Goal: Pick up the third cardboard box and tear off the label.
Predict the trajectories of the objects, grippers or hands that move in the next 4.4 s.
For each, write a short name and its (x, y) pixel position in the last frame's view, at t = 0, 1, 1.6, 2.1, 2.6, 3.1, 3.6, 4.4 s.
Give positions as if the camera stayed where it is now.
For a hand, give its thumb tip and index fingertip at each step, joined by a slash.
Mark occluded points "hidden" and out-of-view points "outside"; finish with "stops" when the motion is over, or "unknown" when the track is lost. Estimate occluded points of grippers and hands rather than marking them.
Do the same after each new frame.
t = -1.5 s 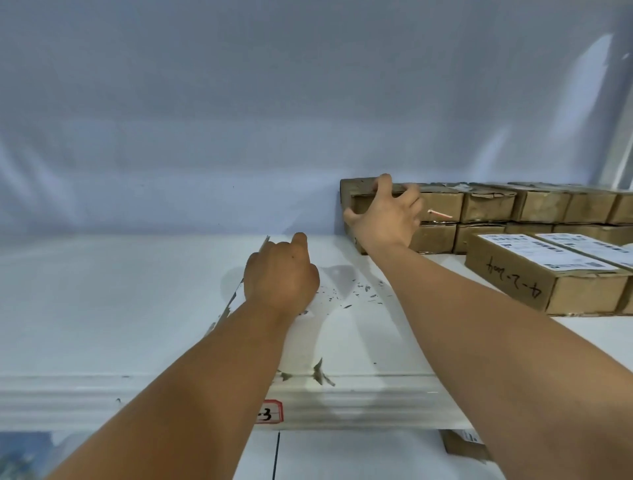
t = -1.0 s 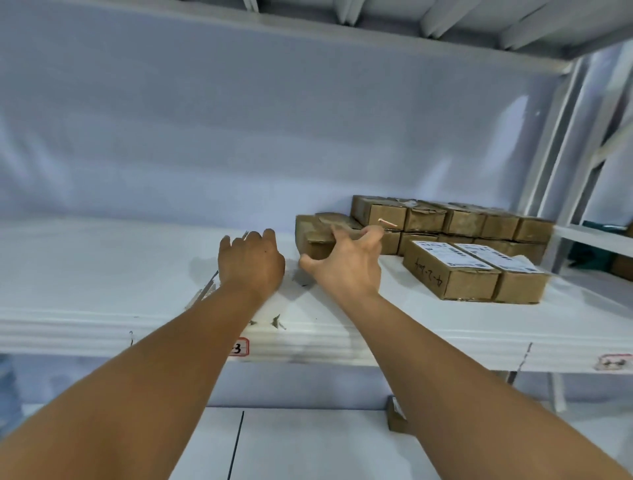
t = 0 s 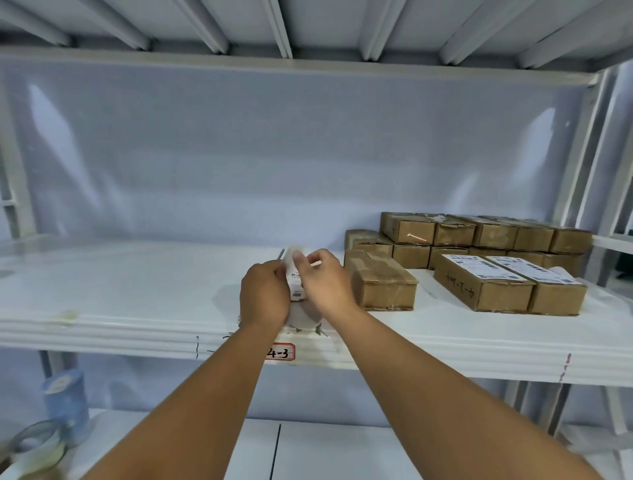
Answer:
white shipping label: (295, 274) (295, 248) (312, 241) (312, 240) (293, 272) (275, 264) (290, 260) (331, 235)
left hand: (276, 264)/(285, 285) (276, 258)/(284, 259) (286, 273)/(293, 265) (289, 270)/(297, 271) (283, 272)/(291, 271) (288, 271)/(291, 272) (251, 267)/(260, 263) (230, 266)/(239, 259)
right hand: (294, 254)/(299, 269) (319, 262)/(313, 261) (331, 256)/(324, 256) (330, 258)/(324, 257) (305, 263)/(311, 252) (288, 267)/(287, 271) (308, 258)/(303, 264) (374, 217)/(366, 223)

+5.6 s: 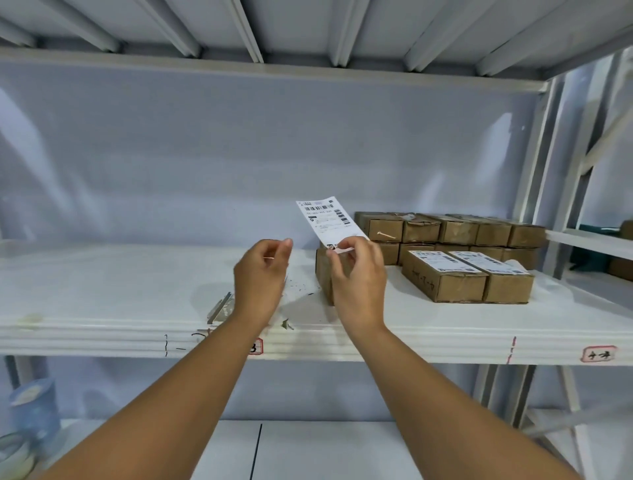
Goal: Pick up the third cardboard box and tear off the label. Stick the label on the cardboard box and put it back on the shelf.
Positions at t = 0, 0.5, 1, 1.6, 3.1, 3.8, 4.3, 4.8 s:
taped cardboard box: (327, 274) (327, 274) (327, 274) (327, 274) (327, 274) (327, 274) (327, 274) (362, 283)
white shipping label: (331, 223) (333, 232) (351, 230) (352, 242) (350, 249) (350, 250) (348, 253) (352, 261)
left hand: (288, 240)/(290, 252) (320, 239)/(323, 234) (336, 242)/(343, 247) (335, 239)/(324, 224) (339, 257)/(342, 258) (342, 264)/(346, 264) stops
right hand: (330, 251)/(337, 245) (349, 239)/(356, 237) (368, 243)/(371, 234) (369, 245)/(375, 242) (367, 250)/(362, 249) (362, 256)/(358, 251) (360, 260)/(354, 255) (364, 253)/(361, 248)

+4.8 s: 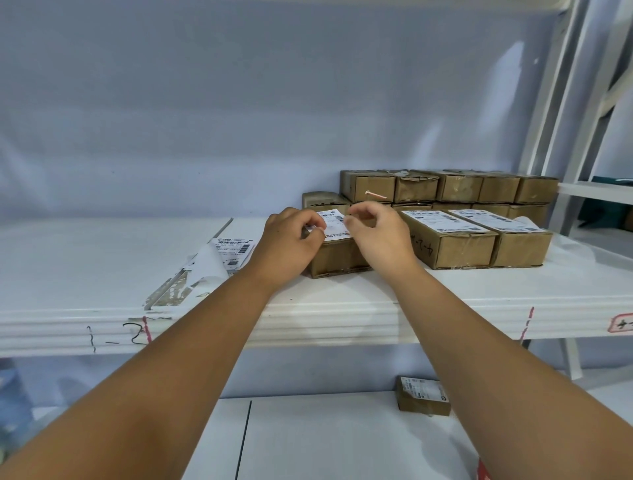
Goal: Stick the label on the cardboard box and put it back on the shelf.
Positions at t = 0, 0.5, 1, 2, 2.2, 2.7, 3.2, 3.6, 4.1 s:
taped cardboard box: (337, 248) (341, 246) (344, 250) (332, 242) (338, 239) (361, 241) (405, 240) (409, 241) (415, 237)
white shipping label: (333, 225) (341, 225) (346, 229) (329, 222) (336, 222) (360, 223) (403, 222) (405, 224) (408, 221)
left hand: (319, 226)/(326, 226) (308, 225)/(327, 227) (302, 226)/(326, 225) (336, 233)/(318, 209) (338, 243)/(316, 210) (346, 255)/(341, 219) (389, 249)/(383, 216) (389, 236)/(369, 201) (256, 269)/(243, 240)
right hand: (347, 214)/(343, 208) (372, 205)/(356, 211) (376, 221)/(360, 214) (354, 220)/(345, 217) (367, 206)/(360, 215) (422, 215)/(417, 200) (470, 237)/(448, 222) (466, 236)/(448, 213) (350, 251)/(334, 237)

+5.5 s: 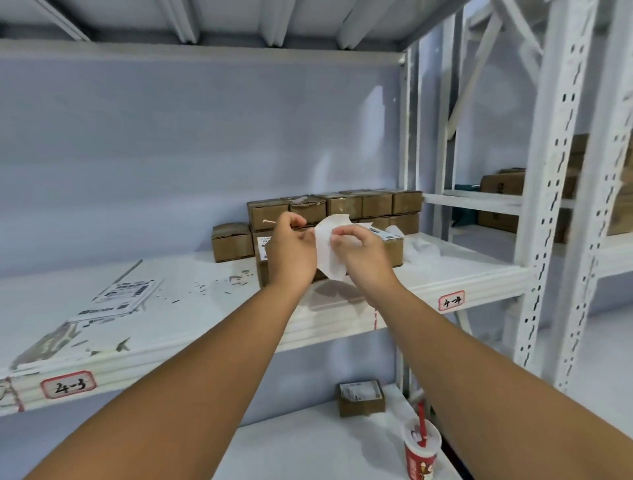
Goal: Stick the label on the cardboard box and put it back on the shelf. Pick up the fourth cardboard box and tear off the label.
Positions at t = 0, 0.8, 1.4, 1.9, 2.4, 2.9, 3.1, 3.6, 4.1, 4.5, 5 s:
taped cardboard box: (232, 241) (232, 241) (232, 241) (232, 241) (232, 241) (232, 241) (232, 241) (214, 239) (202, 250) (195, 268) (173, 270)
white label backing paper: (333, 245) (411, 232) hidden hidden (398, 247) hidden hidden hidden hidden hidden hidden
white shipping label: (119, 300) (119, 300) (119, 300) (119, 300) (119, 300) (119, 300) (119, 300) (119, 300) (119, 300) (149, 298) (141, 294)
left hand: (306, 225)/(306, 220) (374, 244)/(384, 240) (375, 245)/(383, 245) (346, 243)/(350, 231) (211, 258)/(219, 250) (147, 270)/(153, 265) (148, 272)/(153, 265) (143, 273)/(150, 261) (131, 274)/(138, 262) (120, 277)/(102, 281) (93, 302)/(100, 304)
right hand: (335, 235)/(330, 231) (418, 251)/(415, 237) (415, 229)/(413, 233) (371, 211)/(367, 214) (217, 242)/(203, 233) (211, 259)/(218, 238) (211, 251)/(226, 231) (194, 255)/(218, 229) (184, 256)/(210, 240) (164, 276)/(204, 257) (139, 280)/(163, 254)

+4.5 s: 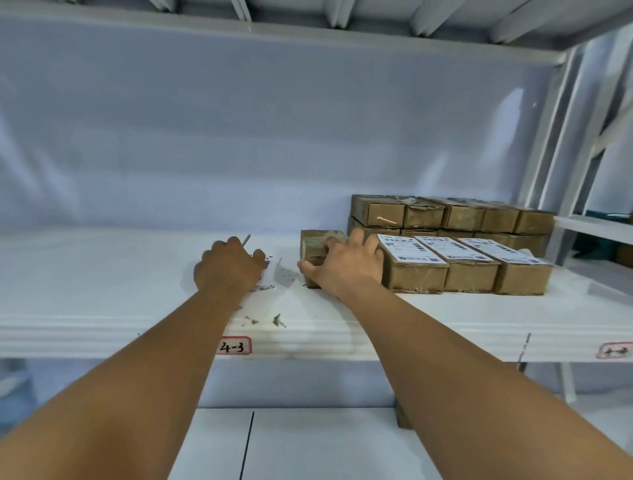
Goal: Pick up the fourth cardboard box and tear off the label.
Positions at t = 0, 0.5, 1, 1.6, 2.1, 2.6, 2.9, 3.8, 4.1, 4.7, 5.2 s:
taped cardboard box: (321, 254) (315, 255) (332, 265) stops
white shipping label: (265, 273) (265, 267) (263, 236) (249, 225) (255, 238) (265, 241) (267, 244) (255, 256) (251, 248) (256, 258) (242, 260)
left hand: (256, 251)/(237, 250) (239, 270)/(241, 273) (225, 247)/(235, 255) (234, 260)/(249, 248) (245, 256)/(248, 244) (243, 253)/(247, 243) (241, 251)/(253, 246) (232, 246)/(246, 253) (223, 247)/(226, 245) (219, 247)/(224, 237) (194, 235)/(202, 243)
right hand: (301, 258)/(331, 245) (291, 260)/(308, 237) (236, 238)/(234, 257) (251, 259)/(244, 244) (258, 255)/(249, 244) (252, 249)/(249, 247) (254, 252)/(249, 247) (258, 242)/(254, 245) (268, 232)/(264, 239) (241, 260)/(240, 246) (244, 260)/(231, 254)

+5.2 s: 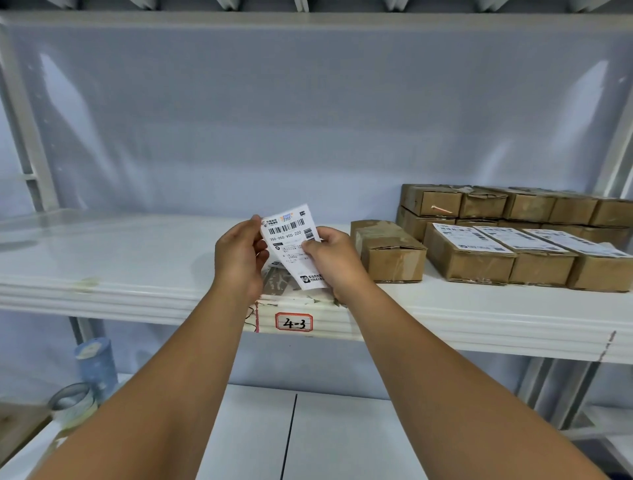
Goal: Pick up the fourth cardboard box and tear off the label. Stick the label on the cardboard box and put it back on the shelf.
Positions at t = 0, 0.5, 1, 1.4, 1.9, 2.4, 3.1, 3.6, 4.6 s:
white shipping label: (295, 246) (282, 240) (297, 219) (310, 209) (301, 218) (296, 222) (297, 227) (297, 233) (297, 233)
left hand: (259, 219)/(267, 226) (239, 221)/(248, 222) (263, 222)/(266, 220) (278, 227)/(282, 222) (290, 232)/(303, 233) (295, 239)/(305, 235) (294, 236)/(306, 238) (292, 243)/(305, 242) (291, 243)/(291, 247)
right hand: (304, 243)/(293, 237) (279, 243)/(299, 205) (331, 239)/(318, 207) (310, 234)/(305, 219) (304, 230)/(300, 223) (302, 231)/(300, 229) (306, 232)/(300, 229) (304, 234)/(299, 232) (308, 230)/(304, 234)

